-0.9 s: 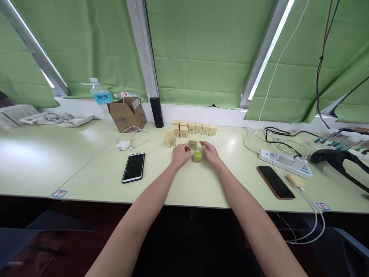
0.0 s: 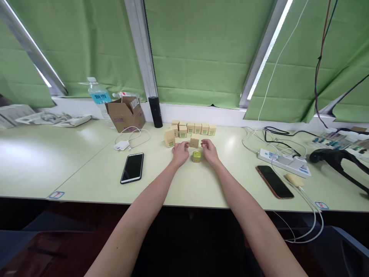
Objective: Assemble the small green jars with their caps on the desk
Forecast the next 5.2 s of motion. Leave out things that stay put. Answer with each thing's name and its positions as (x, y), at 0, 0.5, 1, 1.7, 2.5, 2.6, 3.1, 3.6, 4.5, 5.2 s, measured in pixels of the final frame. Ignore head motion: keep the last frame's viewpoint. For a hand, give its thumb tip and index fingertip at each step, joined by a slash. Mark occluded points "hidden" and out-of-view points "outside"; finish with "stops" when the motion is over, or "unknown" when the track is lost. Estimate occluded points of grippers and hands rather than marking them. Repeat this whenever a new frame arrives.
small tan cardboard box: (195, 141) (194, 139) (191, 132) stops
small tan cardboard box with open flap: (170, 138) (170, 138) (170, 138) (170, 138) (175, 137) (175, 138) (191, 144) (190, 146) (196, 147) (199, 149)
small green jar: (197, 156) (197, 156) (197, 156) (197, 156) (197, 156) (197, 156) (197, 156) (197, 156) (201, 144) (200, 146)
left hand: (185, 150)/(189, 144) (185, 150)/(189, 143) (184, 152)/(191, 148) (176, 146)/(176, 137) (174, 145)/(165, 133) (178, 146)/(169, 134) (184, 148)/(178, 136) (188, 150)/(187, 146) (198, 154)/(198, 148) (196, 156)/(198, 143)
right hand: (202, 146)/(200, 143) (198, 147)/(193, 145) (192, 140)/(189, 137) (207, 141)/(206, 141) (202, 154)/(201, 148) (200, 158)/(199, 149) (195, 161)/(195, 153) (196, 161)/(195, 154) (198, 149)/(201, 137) (199, 151)/(201, 142)

